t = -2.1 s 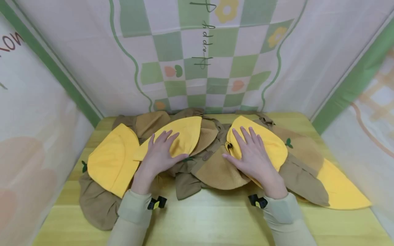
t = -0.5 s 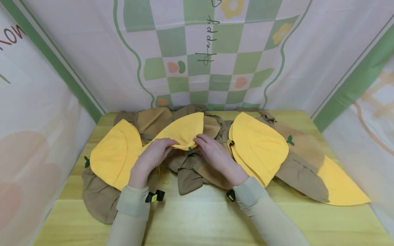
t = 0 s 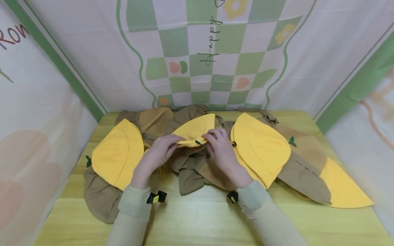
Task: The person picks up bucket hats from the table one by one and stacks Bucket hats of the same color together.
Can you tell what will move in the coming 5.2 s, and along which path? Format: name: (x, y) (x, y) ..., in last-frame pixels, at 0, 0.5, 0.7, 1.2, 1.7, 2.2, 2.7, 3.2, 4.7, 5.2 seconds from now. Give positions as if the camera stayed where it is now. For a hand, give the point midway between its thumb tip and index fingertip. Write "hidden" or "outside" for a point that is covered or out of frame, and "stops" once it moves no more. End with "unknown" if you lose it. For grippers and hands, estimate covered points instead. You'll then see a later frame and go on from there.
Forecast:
yellow bucket hat with green sprout: (194, 131) (199, 132) (202, 133) (200, 140) (201, 140) (204, 133) (207, 132) (209, 135) stops
left hand: (191, 143) (194, 143) (194, 142) (191, 143) (187, 141) (186, 134) (185, 130) (187, 132) (141, 142) (117, 144)
right hand: (213, 139) (219, 137) (225, 136) (231, 138) (237, 140) (245, 134) (248, 130) stops

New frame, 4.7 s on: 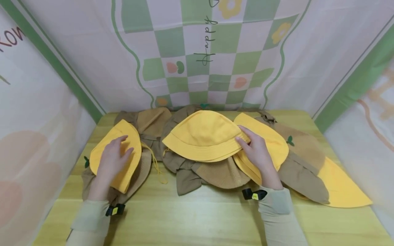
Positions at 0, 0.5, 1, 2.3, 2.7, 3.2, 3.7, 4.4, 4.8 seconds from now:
yellow bucket hat with green sprout: (205, 136) (205, 136) (205, 136) (207, 137) (206, 137) (206, 137) (206, 137) (217, 138) (222, 137)
yellow bucket hat with green sprout: (119, 155) (120, 154) (120, 155) (123, 152) (127, 149) (133, 141) (143, 140) (169, 144) (178, 143)
left hand: (138, 142) (114, 144) (109, 151) (106, 142) (113, 136) (118, 129) (131, 124) (167, 124) (180, 124)

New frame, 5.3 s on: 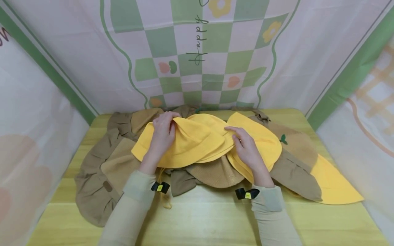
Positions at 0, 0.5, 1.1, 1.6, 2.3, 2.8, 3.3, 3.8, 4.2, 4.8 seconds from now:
yellow bucket hat with green sprout: (182, 142) (191, 141) (193, 142) (193, 142) (194, 142) (195, 140) stops
left hand: (186, 119) (193, 116) (189, 118) (176, 131) (176, 142) (178, 139) (176, 139) (177, 138) (177, 138) (175, 132)
right hand: (238, 131) (230, 138) (232, 139) (235, 138) (236, 137) (238, 137) (241, 133) (238, 133) (239, 134) (241, 135)

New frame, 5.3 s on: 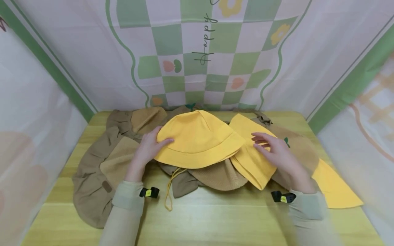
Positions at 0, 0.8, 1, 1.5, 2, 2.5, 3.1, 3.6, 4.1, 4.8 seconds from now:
yellow bucket hat with green sprout: (254, 150) (257, 150) (257, 150) (257, 150) (261, 150) (266, 146) (262, 148) (261, 146) (247, 134) (231, 133)
left hand: (179, 134) (178, 134) (178, 134) (178, 132) (175, 130) (177, 130) (177, 128) (178, 127) (181, 127) (182, 125)
right hand: (260, 139) (285, 147) (284, 146) (284, 147) (291, 141) (301, 132) (297, 132) (296, 122) (276, 110) (255, 99)

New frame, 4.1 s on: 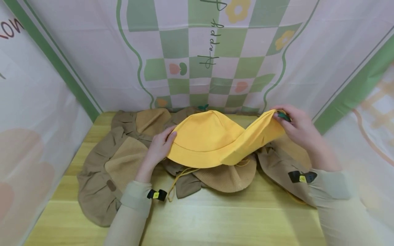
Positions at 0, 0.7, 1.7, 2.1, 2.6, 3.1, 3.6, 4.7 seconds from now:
yellow bucket hat with green sprout: (206, 139) (196, 139) (183, 146) (187, 157) (187, 160) hidden hidden hidden
yellow bucket hat with green sprout: (257, 136) (242, 134) (224, 132) (217, 126) (211, 132) (207, 138) stops
right hand: (280, 113) (260, 102) (236, 96) (233, 92) (223, 97) (214, 103) (219, 107) (234, 121)

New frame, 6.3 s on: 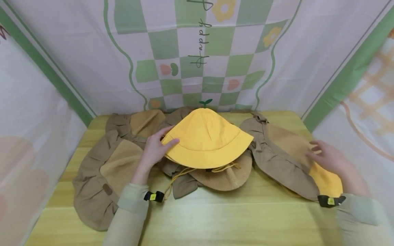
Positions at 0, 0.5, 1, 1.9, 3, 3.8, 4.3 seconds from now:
yellow bucket hat with green sprout: (328, 182) (326, 181) (324, 181) (324, 174) (343, 150) (319, 127) (300, 127)

